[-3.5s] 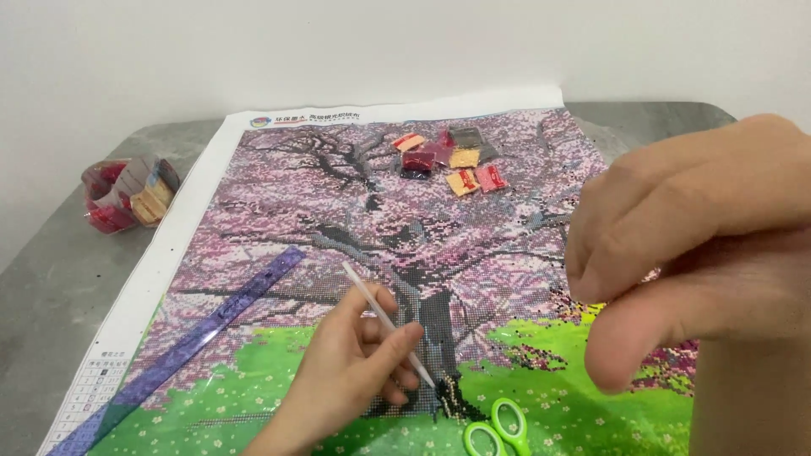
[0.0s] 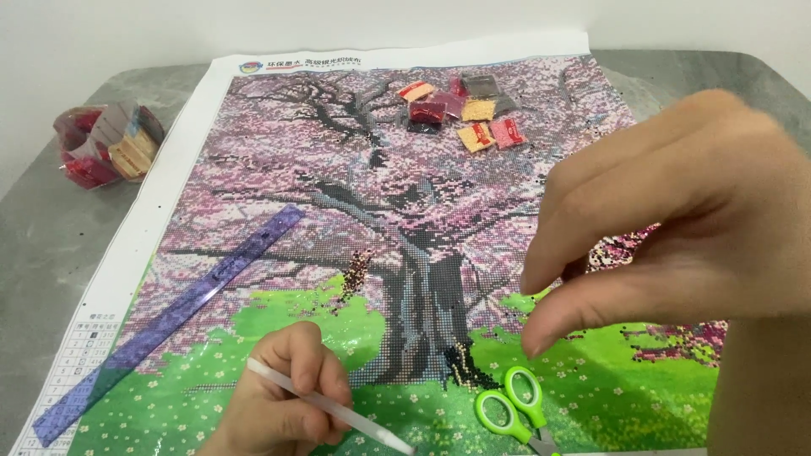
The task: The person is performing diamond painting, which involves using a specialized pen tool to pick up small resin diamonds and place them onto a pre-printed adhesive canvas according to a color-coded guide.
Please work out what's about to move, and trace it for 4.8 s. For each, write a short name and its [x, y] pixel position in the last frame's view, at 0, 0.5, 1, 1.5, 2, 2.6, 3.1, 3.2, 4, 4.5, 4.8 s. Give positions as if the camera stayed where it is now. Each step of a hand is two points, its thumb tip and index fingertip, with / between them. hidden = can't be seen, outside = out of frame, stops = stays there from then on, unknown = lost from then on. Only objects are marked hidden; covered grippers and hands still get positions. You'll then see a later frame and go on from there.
translucent white diamond painting pen: [332, 407] [330, 391] [373, 347] [380, 349] [320, 317] [332, 327] [334, 329] [335, 329] [334, 349] [340, 347] [362, 333]
left hand: [326, 422]/[305, 386] [323, 395]/[315, 377] [380, 354]/[363, 341] [389, 352]/[370, 339] [319, 314]/[306, 302] [333, 324]/[321, 314] [336, 325]/[323, 315] [337, 325]/[324, 317] [331, 351]/[320, 324] [339, 346]/[328, 324] [372, 339]/[357, 321]

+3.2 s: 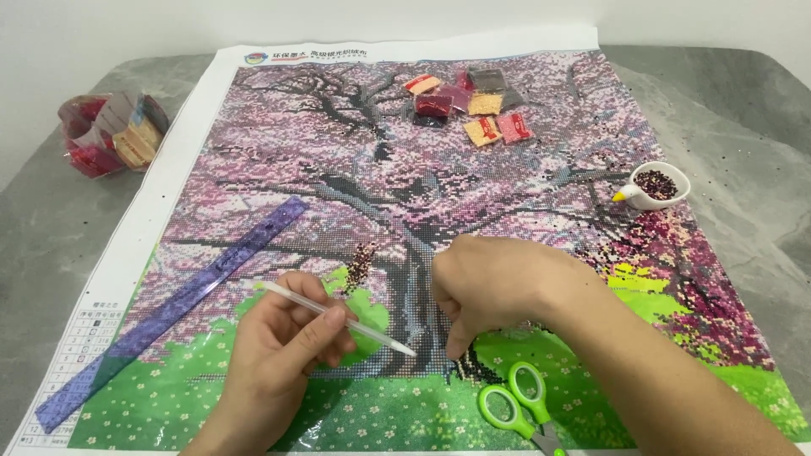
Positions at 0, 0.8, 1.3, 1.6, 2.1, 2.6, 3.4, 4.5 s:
translucent white diamond painting pen: [338, 318] [337, 337] [343, 335] [365, 322] [389, 333] [391, 335] [381, 331] [375, 330]
left hand: [340, 314]/[327, 306] [334, 339]/[323, 312] [342, 334]/[331, 312] [375, 329]/[360, 310] [400, 339]/[381, 319] [404, 342]/[385, 320] [392, 336]/[375, 316] [382, 332]/[365, 312]
right hand: [454, 363]/[484, 323] [472, 422]/[418, 397] [484, 347]/[454, 325] [481, 346]/[458, 322] [477, 348]/[456, 323] [473, 349]/[454, 325] [475, 360]/[473, 345] [458, 377]/[462, 351]

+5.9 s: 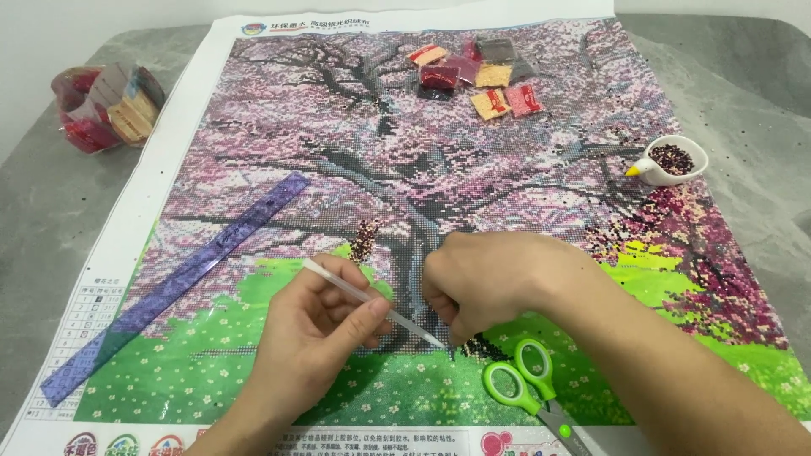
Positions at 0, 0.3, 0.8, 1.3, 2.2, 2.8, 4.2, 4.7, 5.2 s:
translucent white diamond painting pen: [374, 304] [373, 304] [375, 306] [381, 289] [405, 265] [426, 286] stops
left hand: [380, 306]/[364, 287] [381, 307]/[364, 288] [381, 310]/[365, 290] [393, 293]/[398, 285] [398, 247]/[429, 286] [441, 293]/[438, 297] [442, 290]/[439, 294] [439, 283]/[437, 289] [442, 292]/[441, 296]
right hand: [463, 342]/[469, 326] [467, 334]/[471, 324] [461, 343]/[466, 331] [463, 330]/[469, 323] [456, 230]/[493, 245] [454, 236]/[491, 252] stops

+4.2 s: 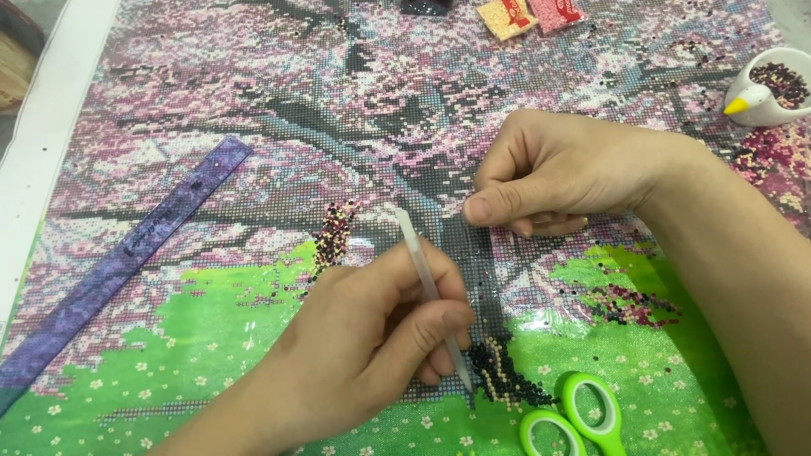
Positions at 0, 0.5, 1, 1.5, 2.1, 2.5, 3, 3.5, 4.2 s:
translucent white diamond painting pen: [436, 301] [430, 296] [436, 302] [433, 301] [437, 305] [421, 295] [452, 392] hidden hidden
left hand: [459, 309]/[454, 314] [454, 299]/[451, 307] [459, 312]/[457, 317] [455, 308]/[453, 313] [457, 313]/[458, 317] [446, 289]/[444, 307] [478, 423]/[488, 394] outside/[459, 427] outside/[459, 408]

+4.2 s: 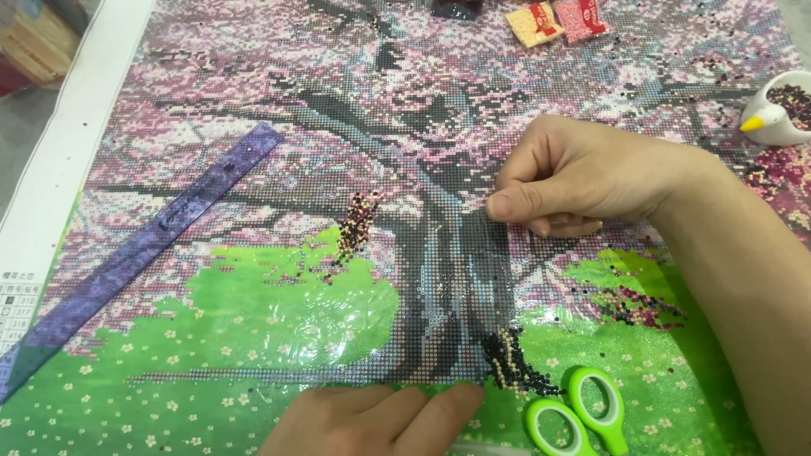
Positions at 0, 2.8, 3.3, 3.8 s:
right hand: [490, 215]/[547, 236] [473, 366]/[528, 299] [446, 386]/[511, 318] [465, 302]/[532, 263]

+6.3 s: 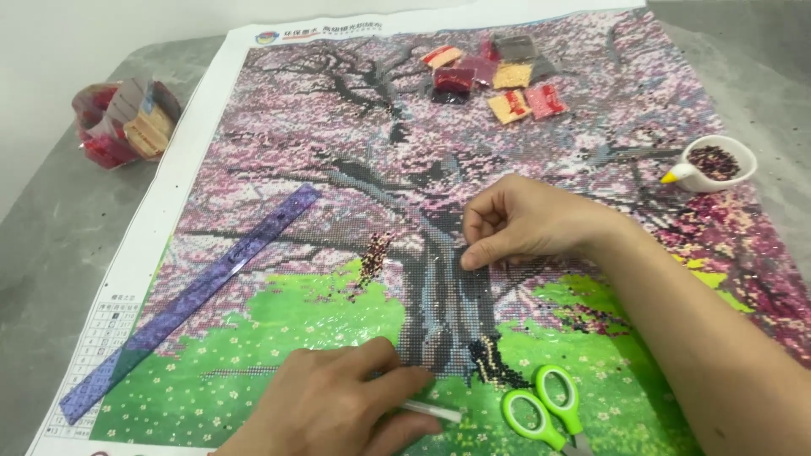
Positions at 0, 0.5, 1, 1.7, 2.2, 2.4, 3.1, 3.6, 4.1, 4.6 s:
translucent white diamond painting pen: [393, 400] [384, 130] [401, 162] [482, 237] [508, 262] [505, 262] [509, 265] [549, 266] [551, 268] [555, 269]
left hand: [439, 422]/[429, 377] [375, 104]/[439, 141] [426, 154]/[408, 156] [516, 269]/[494, 237] [531, 295]/[519, 272] [534, 299]/[517, 268] [536, 299]/[520, 269] [569, 284]/[557, 268] [570, 285]/[558, 270] [572, 292]/[563, 275]
right hand: [463, 265]/[480, 256] [482, 215]/[459, 190] [479, 204]/[463, 185] [510, 150]/[504, 147] [485, 178]/[479, 175] stops

